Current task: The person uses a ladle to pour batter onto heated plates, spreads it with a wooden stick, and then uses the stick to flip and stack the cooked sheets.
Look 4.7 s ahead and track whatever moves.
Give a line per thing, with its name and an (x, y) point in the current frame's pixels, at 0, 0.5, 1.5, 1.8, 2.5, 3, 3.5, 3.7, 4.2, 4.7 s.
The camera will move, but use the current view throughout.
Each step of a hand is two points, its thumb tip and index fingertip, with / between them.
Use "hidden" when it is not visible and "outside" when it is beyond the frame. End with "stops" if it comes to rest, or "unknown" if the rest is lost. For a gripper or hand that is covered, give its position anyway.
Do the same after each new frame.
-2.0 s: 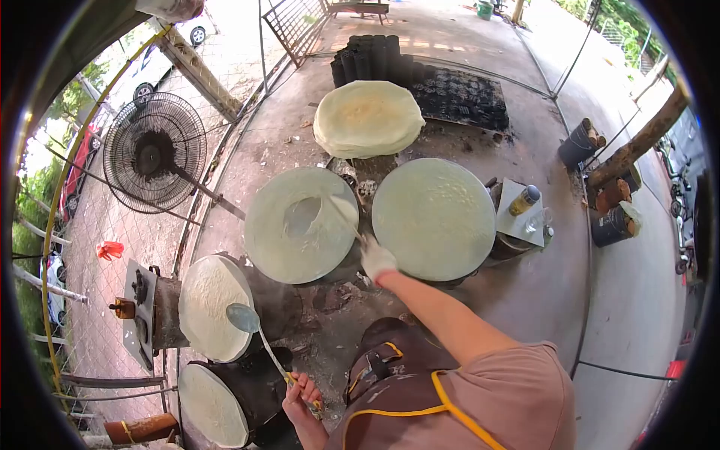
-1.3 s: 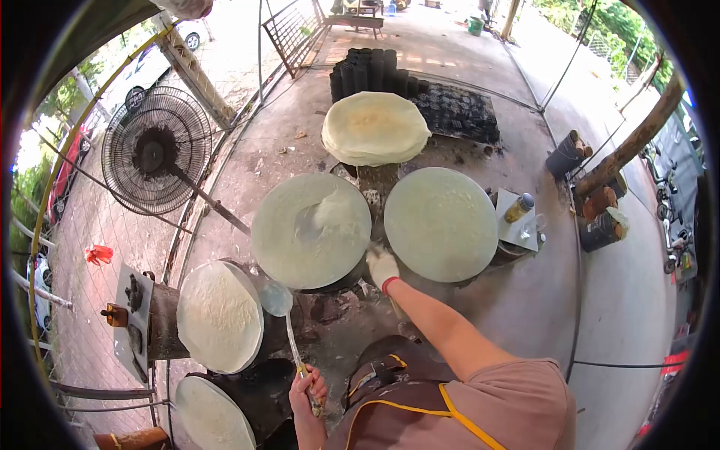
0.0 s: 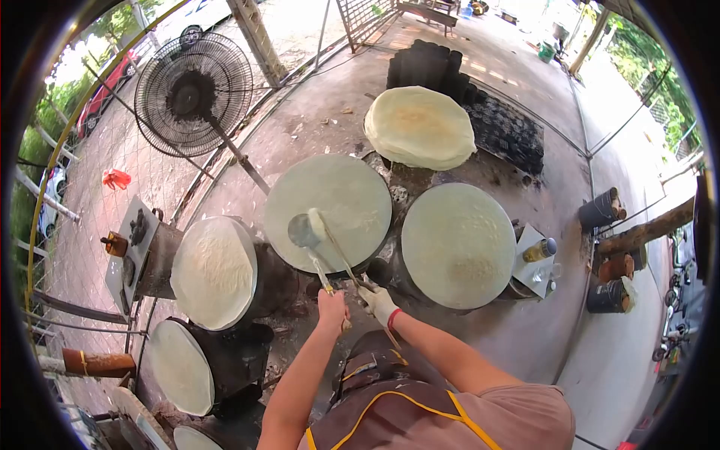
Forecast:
long-handled metal ladle: (317, 264) (262, 312) (178, 445) (175, 427) (179, 389) (231, 332) (236, 329) (241, 344) outside outside
flat wooden spreading stick: (350, 272) (333, 279) (142, 329) (211, 257) (208, 224) (344, 63) (397, 144) (360, 162) (289, 444) outside
thin round cooked sheet: (181, 367) (181, 367) (157, 373) (197, 284) (200, 263) (404, 118) (419, 124) stops
thin round cooked sheet: (214, 272) (214, 272) (214, 272) (209, 271) (197, 268) (392, 112) (417, 122) hidden hidden hidden
left hand: (338, 290)/(335, 295) (275, 346)/(277, 351) outside (187, 436)/(187, 434) (194, 403)/(196, 401) (245, 349)/(245, 358) (251, 350)/(257, 358) (260, 366)/(263, 367) outside outside
right hand: (359, 289)/(356, 286) (341, 289)/(339, 283) (151, 348)/(156, 345) (206, 269)/(212, 266) (202, 243)/(206, 239) (368, 64)/(370, 62) (416, 152)/(418, 151) (372, 170)/(372, 164) (304, 436)/(294, 436) outside

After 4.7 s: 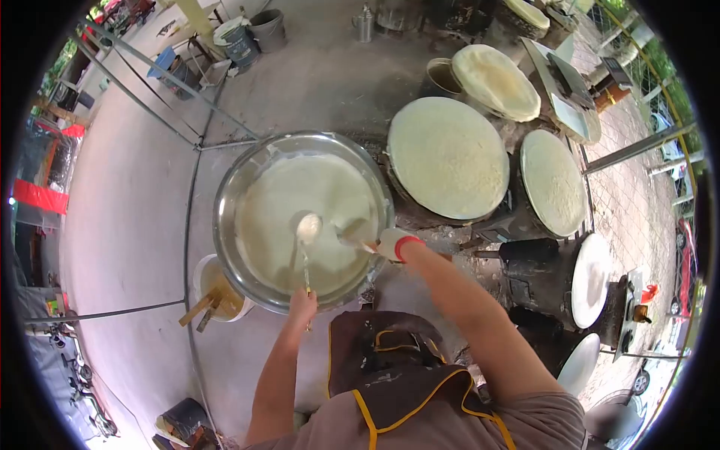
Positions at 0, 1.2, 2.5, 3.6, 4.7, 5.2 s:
long-handled metal ladle: (306, 261) (498, 266) (583, 388) (606, 357) (613, 335) (582, 351)
flat wooden spreading stick: (366, 246) (523, 264) (562, 409) (585, 385) (585, 382) (561, 401)
left hand: (314, 294)/(313, 298) (478, 311)/(470, 314) (580, 381)/(579, 379) (607, 334)/(610, 340) (602, 343)/(600, 342) (569, 361)/(571, 356)
right hand: (377, 247)/(385, 247) (529, 283)/(517, 268) (560, 408)/(556, 409) (581, 388)/(579, 385) (580, 394)/(577, 390) (557, 408)/(554, 406)

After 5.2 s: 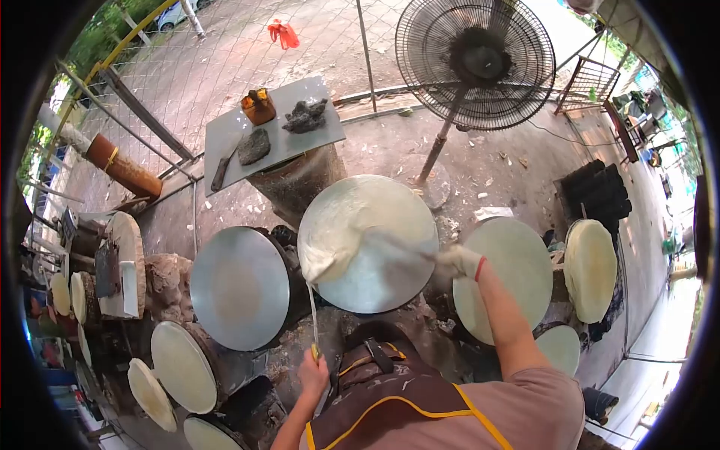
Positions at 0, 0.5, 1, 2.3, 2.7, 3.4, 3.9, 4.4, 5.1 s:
long-handled metal ladle: (313, 306) (331, 324) (327, 328) (215, 386) (273, 401) (326, 389) (321, 376) (344, 376) (358, 313)
flat wooden spreading stick: (419, 253) (403, 249) (391, 297) (354, 329) (390, 331) (435, 275) (418, 288) (420, 271) (387, 319)
left hand: (322, 357)/(315, 354) (341, 375)/(332, 371) (326, 376)/(319, 370) (234, 420)/(236, 415) (293, 435)/(297, 429) (336, 433)/(335, 421) (319, 413)/(321, 406) (342, 407)/(346, 404) (376, 338)/(371, 340)
right hand: (430, 261)/(427, 264) (406, 255)/(404, 260) (410, 307)/(406, 302) (351, 339)/(353, 337) (393, 349)/(395, 346) (436, 285)/(439, 274) (417, 302)/(417, 293) (422, 282)/(419, 276) (392, 330)/(388, 325)

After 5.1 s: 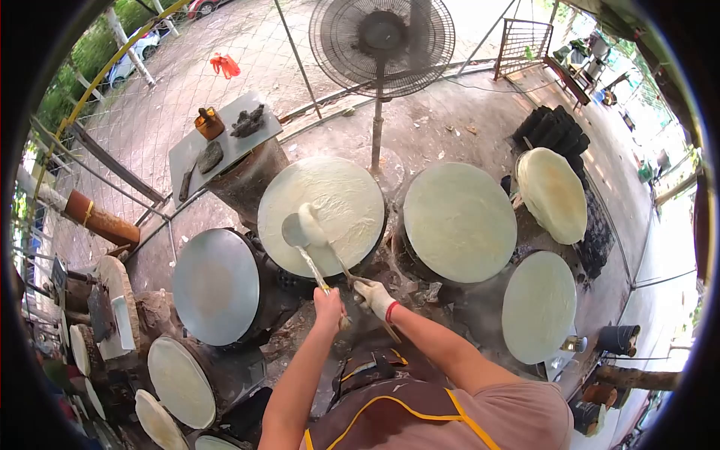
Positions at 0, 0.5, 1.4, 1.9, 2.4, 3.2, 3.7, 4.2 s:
long-handled metal ladle: (313, 265) (282, 297) (195, 273) (179, 285) (170, 301) (158, 343) (165, 379) (189, 401)
flat wooden spreading stick: (348, 273) (345, 266) (242, 277) (229, 283) (201, 285) (203, 282) (194, 288) (205, 290)
left hand: (336, 287)/(333, 291) (286, 324)/(285, 336) (202, 305)/(197, 301) (186, 319)/(178, 307) (175, 337)/(167, 320) (178, 369)/(175, 362) (193, 392)/(191, 389) (214, 410)/(213, 406)
right hand: (355, 283)/(351, 280) (362, 276)/(357, 268) (247, 294)/(251, 285) (227, 288)/(233, 283) (207, 295)/(212, 292) (209, 283)/(214, 279) (202, 279)/(208, 283) (209, 280)/(215, 281)

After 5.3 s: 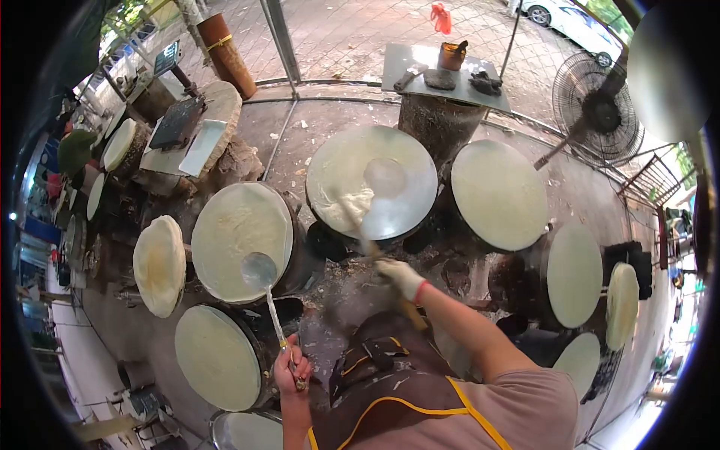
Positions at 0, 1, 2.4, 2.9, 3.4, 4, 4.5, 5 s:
long-handled metal ladle: (273, 313) (264, 342) (347, 292) (354, 275) (384, 267) (369, 278) (380, 226) (348, 272)
flat wooden spreading stick: (374, 252) (387, 259) (431, 204) (445, 200) (422, 178) (422, 177) (401, 234) (381, 250)
left hand: (284, 348)/(293, 336) (277, 381)/(280, 372) (363, 340)/(360, 330) (365, 318)/(363, 311) (396, 311)/(392, 304) (382, 308)/(382, 313) (403, 251)/(400, 255) (368, 307)/(369, 315)
right hand: (379, 259)/(372, 260) (380, 266)/(381, 264) (437, 218)/(435, 211) (446, 220)/(447, 215) (430, 187)/(427, 188) (428, 183)/(424, 182) (414, 251)/(408, 248) (402, 257)/(394, 250)

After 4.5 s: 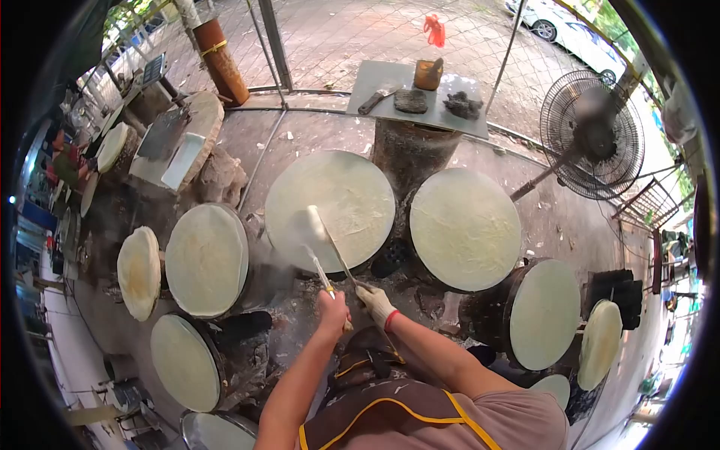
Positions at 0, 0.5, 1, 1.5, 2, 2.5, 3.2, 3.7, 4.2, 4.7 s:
long-handled metal ladle: (317, 265) (268, 315) (198, 423) (189, 449) (175, 428) (191, 446) (188, 425) (172, 399) (179, 429) (184, 435)
flat wooden spreading stick: (347, 270) (322, 286) (201, 329) (153, 329) (170, 302) (170, 333) (200, 230) (222, 216) (81, 256) (87, 311)
thin round cooked sheet: (184, 362) (184, 362) (184, 362) (170, 370) (164, 368) (162, 374) (159, 278) (181, 269) (90, 334) (73, 318)
thin round cooked sheet: (206, 260) (206, 260) (206, 260) (206, 260) (206, 260) (206, 260) hidden hidden (128, 301) (99, 297)
left hand: (339, 291)/(335, 295) (285, 349)/(285, 355) (213, 433)/(215, 434) outside (187, 439)/(188, 439) outside (198, 434)/(199, 433) (183, 413)/(184, 411) (190, 436)/(192, 437) (192, 438)/(196, 441)
right hand: (357, 289)/(354, 284) (340, 296)/(336, 287) (211, 343)/(218, 339) (164, 346)/(168, 343) (175, 320)/(180, 315) (177, 343)/(182, 338) (200, 248)/(208, 246) (223, 231)/(232, 225) (96, 277)/(100, 270) (85, 295)/(84, 292)

